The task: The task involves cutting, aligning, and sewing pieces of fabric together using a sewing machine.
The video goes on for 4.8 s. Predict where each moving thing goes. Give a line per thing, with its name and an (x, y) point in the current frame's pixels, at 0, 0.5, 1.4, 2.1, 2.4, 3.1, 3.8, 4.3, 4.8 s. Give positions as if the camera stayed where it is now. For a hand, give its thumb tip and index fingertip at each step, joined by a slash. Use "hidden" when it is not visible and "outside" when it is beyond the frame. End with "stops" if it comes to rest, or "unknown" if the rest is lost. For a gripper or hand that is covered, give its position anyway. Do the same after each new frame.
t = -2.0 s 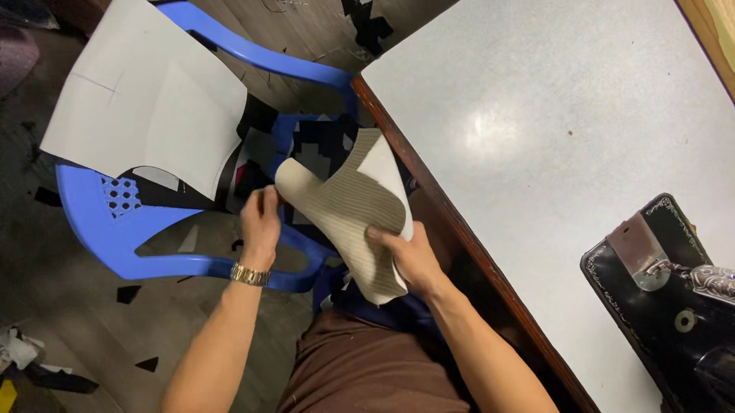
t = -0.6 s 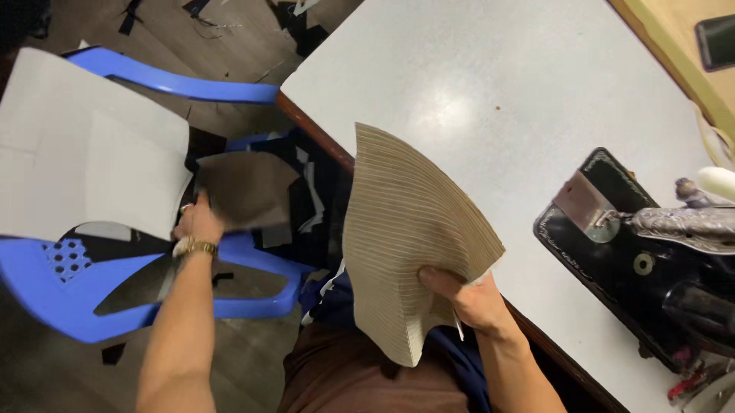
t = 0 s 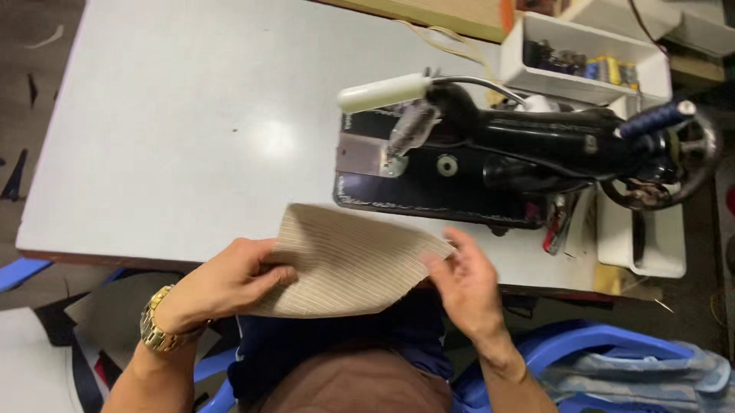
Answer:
beige striped fabric panel with white backing: (345, 262) (336, 224) (349, 194) (354, 223) (357, 208) (357, 161) (357, 138) (351, 128) (361, 128)
left hand: (285, 274)/(298, 268) (271, 250)/(262, 240) (353, 163)/(368, 143) (357, 162)/(370, 136) (329, 98)/(326, 69) (345, 188)/(376, 171) (349, 188)/(389, 170) (361, 185)/(390, 161) (373, 184)/(399, 159)
right hand: (430, 260)/(442, 233) (358, 267)/(363, 247) (421, 167)/(422, 168) (386, 180)/(387, 169) (404, 189)/(404, 186) (408, 182)/(411, 177) (395, 179)/(399, 177) unknown

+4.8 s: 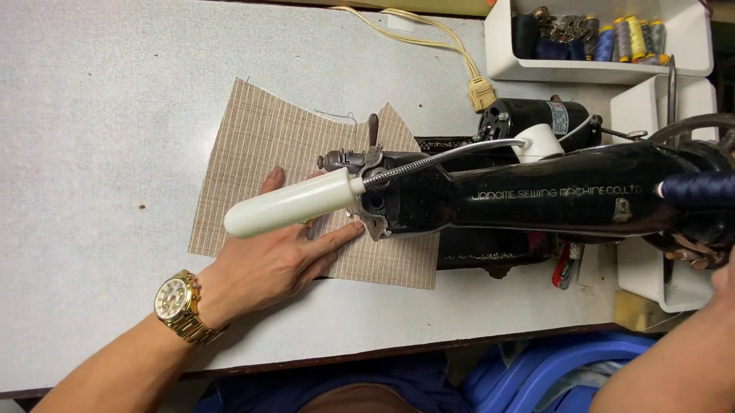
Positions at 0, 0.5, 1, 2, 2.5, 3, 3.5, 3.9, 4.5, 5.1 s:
left hand: (333, 254)/(362, 224) (333, 245)/(363, 221) (355, 243)/(373, 216) (351, 245)/(374, 219) (346, 249)/(371, 224) (343, 246)/(368, 222) (340, 243)/(364, 219) (340, 245)/(364, 219) (335, 245)/(360, 218) (334, 241)/(360, 216)
right hand: outside/(728, 200) (419, 104)/(359, 131) (598, 243)/(545, 257) (578, 248)/(539, 240) (578, 245)/(547, 244) (624, 254)/(563, 245) (635, 257)/(567, 246) (583, 246)/(549, 246) (582, 243)/(545, 241) (603, 248)/(565, 251)

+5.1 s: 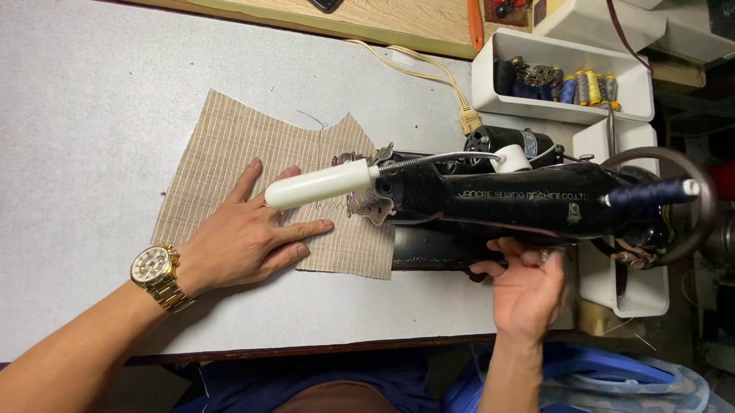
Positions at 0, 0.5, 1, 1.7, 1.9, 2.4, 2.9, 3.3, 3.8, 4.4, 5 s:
beige striped fabric panel with white backing: (276, 189) (272, 190) (266, 194) (257, 195) (237, 206) (229, 213) (233, 211) (232, 210) (234, 209) (234, 207) (240, 211)
left hand: (306, 250)/(332, 226) (305, 251)/(329, 227) (299, 256)/(324, 231) (287, 256)/(313, 230) (271, 267)/(297, 238) (266, 267)/(291, 242) (266, 267)/(291, 242) (264, 268)/(291, 244) (266, 264)/(290, 237) (268, 263)/(291, 235) (272, 266)/(293, 235)
right hand: (555, 255)/(522, 259) (552, 255)/(518, 254) (552, 247)/(522, 236) (553, 258)/(520, 248) (589, 264)/(528, 259) (553, 253)/(516, 261) (541, 251)/(506, 248) (592, 251)/(532, 254) (586, 252)/(533, 249) (562, 241)/(525, 248) (547, 234)/(512, 243)

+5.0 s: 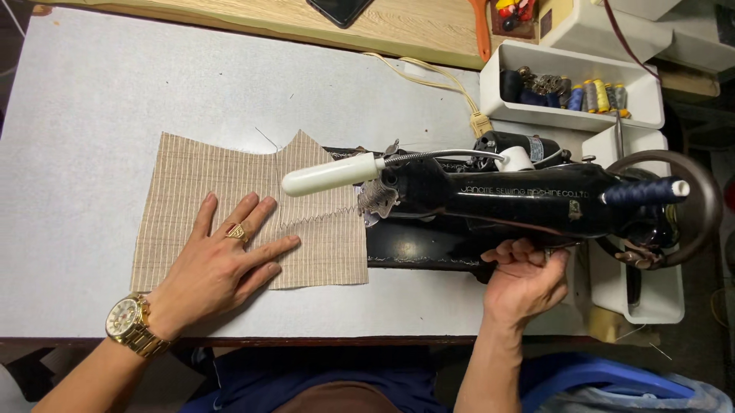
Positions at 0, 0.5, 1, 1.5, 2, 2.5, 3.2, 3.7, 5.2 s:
beige striped fabric panel with white backing: (249, 212) (260, 212) (263, 215) (268, 217) (266, 220) (312, 228) (228, 267) (143, 293) (99, 300)
large dark tailor's scissors: (634, 280) (634, 280) (634, 280) (634, 280) (634, 280) (635, 251) (456, 357) (385, 357) (305, 336)
left hand: (278, 268)/(299, 238) (199, 219)/(205, 203) (177, 216)/(185, 201) (176, 216)/(185, 200) (216, 220)/(216, 207) (342, 259)/(349, 239) (322, 315)/(324, 277) (274, 351)/(272, 291) (226, 352)/(230, 306)
right hand: (559, 251)/(522, 259) (575, 259)/(533, 260) (578, 264)/(532, 256) (462, 231)/(434, 237) (680, 302)/(663, 300) (648, 288)/(645, 247) outside/(452, 377) outside (305, 394)/(336, 399)

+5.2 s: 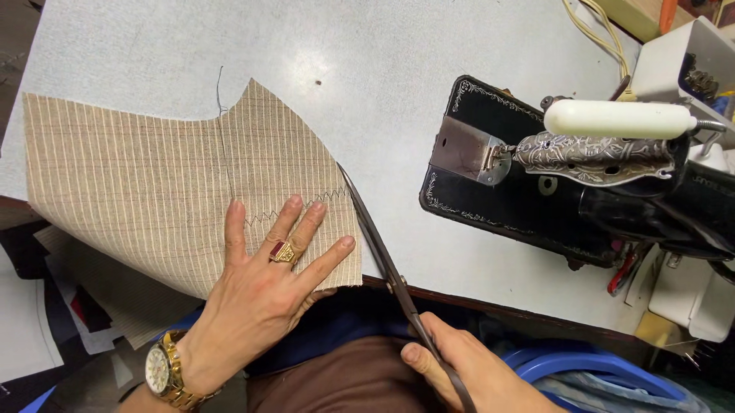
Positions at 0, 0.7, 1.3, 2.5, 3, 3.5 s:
beige striped fabric panel with white backing: (195, 195) (201, 176) (180, 176) (269, 156) (264, 108) (241, 107)
large dark tailor's scissors: (397, 287) (431, 311) (447, 289) (359, 298) (466, 314) (331, 260)
left hand: (325, 288)/(350, 241) (302, 223)/(313, 202) (387, 222)/(400, 171) (206, 126)/(166, 131) (163, 188)/(178, 153) (251, 179)/(230, 122)
right hand: (403, 348)/(426, 358) (469, 378)/(434, 380) (474, 348)/(434, 340) (412, 330)/(369, 364) (503, 365)/(435, 378) (389, 276)/(341, 325)

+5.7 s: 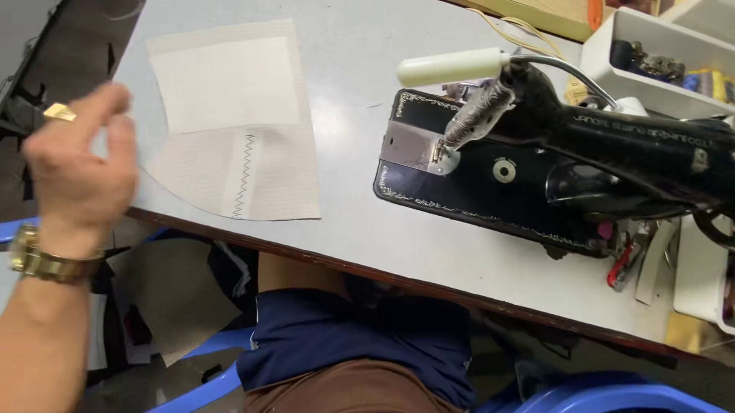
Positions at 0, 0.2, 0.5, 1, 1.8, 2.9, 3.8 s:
beige striped fabric panel with white backing: (233, 124) (244, 125) (282, 174) (232, 172) (123, 251) (152, 295) (155, 297)
left hand: (126, 123)/(131, 98) (260, 206)/(253, 167) (267, 225)/(265, 184) (282, 264)/(289, 241) (152, 318)/(100, 296) (202, 269)/(200, 273) (214, 260)/(212, 271)

